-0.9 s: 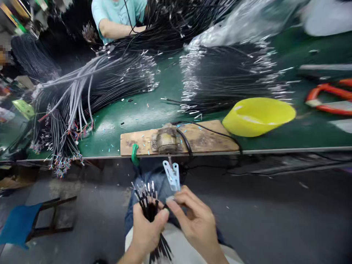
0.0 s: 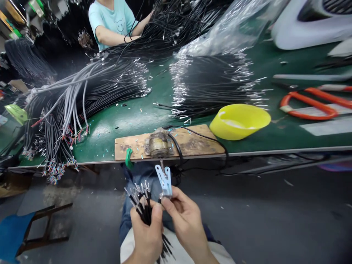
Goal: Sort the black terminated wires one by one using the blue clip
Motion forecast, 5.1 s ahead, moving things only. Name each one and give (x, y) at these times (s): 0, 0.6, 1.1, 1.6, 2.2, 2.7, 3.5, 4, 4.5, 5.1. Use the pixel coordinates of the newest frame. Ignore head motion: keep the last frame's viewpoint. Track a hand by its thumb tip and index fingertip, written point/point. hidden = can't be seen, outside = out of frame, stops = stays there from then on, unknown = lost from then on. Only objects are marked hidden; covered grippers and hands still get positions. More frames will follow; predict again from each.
bundle of black wires with stripped ends: (147, 216) (140, 209) (136, 202) (141, 203) (142, 214) (151, 226) (152, 225) (145, 225) (145, 221) (141, 214)
left hand: (158, 203)/(157, 209) (165, 211)/(160, 212) (161, 203)/(157, 203) (166, 202)/(163, 207) (156, 204)/(157, 198) (166, 228)/(174, 239) (168, 232)/(182, 248) (158, 217)/(163, 213) (158, 209)/(161, 221) (154, 203)/(154, 211)
right hand: (162, 195)/(162, 201) (168, 168)/(168, 179) (171, 164)/(151, 170) (168, 159)/(161, 173) (176, 195)/(185, 214) (163, 201)/(162, 198) (165, 202)/(164, 205) (168, 203)/(169, 205) (168, 203)/(165, 201) (169, 202)/(167, 202)

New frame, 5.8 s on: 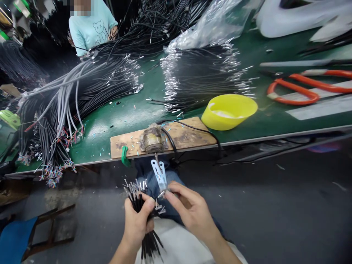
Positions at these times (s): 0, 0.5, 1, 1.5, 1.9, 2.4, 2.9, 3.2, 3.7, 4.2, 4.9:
bundle of black wires with stripped ends: (139, 208) (140, 209) (133, 201) (138, 198) (142, 206) (149, 221) (147, 219) (143, 216) (145, 217) (152, 220) (143, 214)
left hand: (153, 196)/(149, 203) (157, 205)/(153, 206) (157, 198)/(156, 201) (160, 197)/(160, 199) (159, 205)/(161, 205) (165, 216)/(166, 216) (160, 212)/(161, 213) (155, 204)/(150, 210) (154, 203)/(153, 212) (164, 216)/(164, 228) (151, 205)/(152, 210)
right hand: (165, 192)/(162, 197) (167, 200)/(160, 204) (155, 159)/(154, 172) (161, 158)/(151, 165) (169, 178)/(170, 190) (158, 204)/(153, 199) (157, 200)/(157, 202) (162, 195)/(161, 197) (164, 220)/(162, 224) (153, 213)/(151, 213) (159, 196)/(156, 208)

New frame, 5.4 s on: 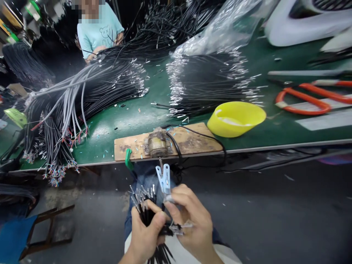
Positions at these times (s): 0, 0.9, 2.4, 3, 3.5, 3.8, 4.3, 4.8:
bundle of black wires with stripped ends: (148, 217) (142, 212) (150, 216) (147, 216) (151, 219) (149, 222) (149, 227) (153, 230)
left hand: (161, 210)/(158, 215) (167, 213)/(169, 215) (165, 214)/(161, 219) (155, 205)/(157, 217) (153, 200)/(154, 211) (155, 205)/(152, 213) (156, 212)/(153, 208) (167, 233)/(172, 242)
right hand: (167, 198)/(168, 206) (169, 169)/(166, 180) (156, 204)/(154, 198) (171, 206)/(168, 216) (162, 211)/(161, 207) (159, 211)/(160, 207) stops

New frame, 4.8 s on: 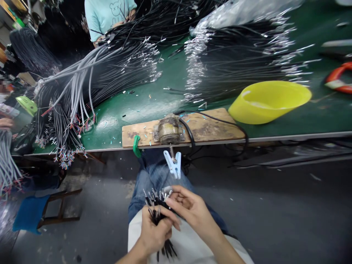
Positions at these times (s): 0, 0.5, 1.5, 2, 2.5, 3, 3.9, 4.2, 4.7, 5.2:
bundle of black wires with stripped ends: (157, 213) (160, 207) (159, 206) (158, 202) (155, 201) (151, 198) (149, 194) (147, 193) (148, 184) (149, 185)
left hand: (171, 216)/(176, 224) (169, 208)/(164, 217) (172, 201)/(167, 210) (166, 191)/(165, 204) (167, 196)/(167, 209) (164, 194)/(166, 202) (163, 191)/(164, 200) (171, 197)/(165, 198) (173, 187)/(167, 189) (172, 186)/(168, 191)
right hand: (164, 197)/(166, 194) (167, 190)/(167, 187) (169, 198)/(169, 200) (171, 188)/(170, 198) (171, 187)/(171, 194) (174, 189)/(169, 192) (176, 192)/(172, 189) (181, 165)/(174, 172) (176, 146)/(160, 153) (173, 150)/(164, 160)

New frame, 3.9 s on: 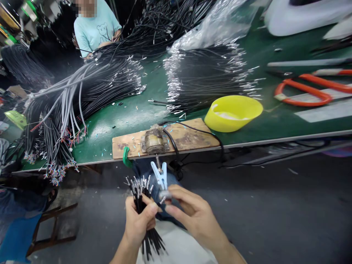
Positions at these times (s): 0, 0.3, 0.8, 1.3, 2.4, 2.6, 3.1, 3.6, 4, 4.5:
bundle of black wires with stripped ends: (141, 208) (139, 207) (139, 197) (141, 198) (149, 214) (150, 214) (147, 211) (144, 209) (142, 210) (145, 209)
left hand: (154, 203)/(157, 212) (161, 210)/(157, 210) (163, 199)/(158, 200) (162, 198)/(159, 203) (162, 213)/(161, 228) (162, 215)/(159, 217) (154, 207)/(156, 218) (149, 199)/(154, 212) (148, 200)/(154, 216) (156, 203)/(160, 218)
right hand: (165, 204)/(162, 200) (168, 176)/(164, 182) (161, 158)/(149, 165) (159, 162)/(153, 171) (155, 202)/(154, 206) (158, 203)/(160, 213) (156, 202)/(157, 208) (157, 197)/(159, 207) (159, 194)/(158, 199) (165, 200)/(163, 205)

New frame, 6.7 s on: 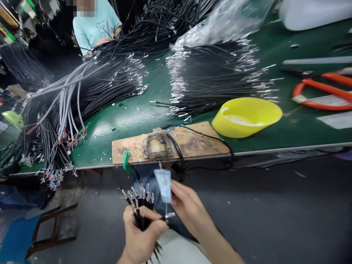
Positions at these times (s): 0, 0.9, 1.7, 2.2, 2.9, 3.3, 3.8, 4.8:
bundle of black wires with stripped ends: (142, 216) (145, 226) (143, 222) (143, 226) (145, 224) (142, 221) (140, 218) (140, 212)
left hand: (166, 220)/(164, 226) (162, 219)/(160, 227) (150, 213)/(156, 226) (152, 216)/(158, 228) (156, 214)/(164, 227) (154, 212)/(160, 223) (165, 221)/(163, 225) (167, 218)/(163, 218)
right hand: (168, 183)/(170, 196) (159, 210)/(166, 226) (158, 212)/(160, 222) (158, 209)/(162, 223) (161, 207)/(167, 219) (166, 215)/(166, 218) (163, 209)/(169, 216) (170, 172)/(163, 181)

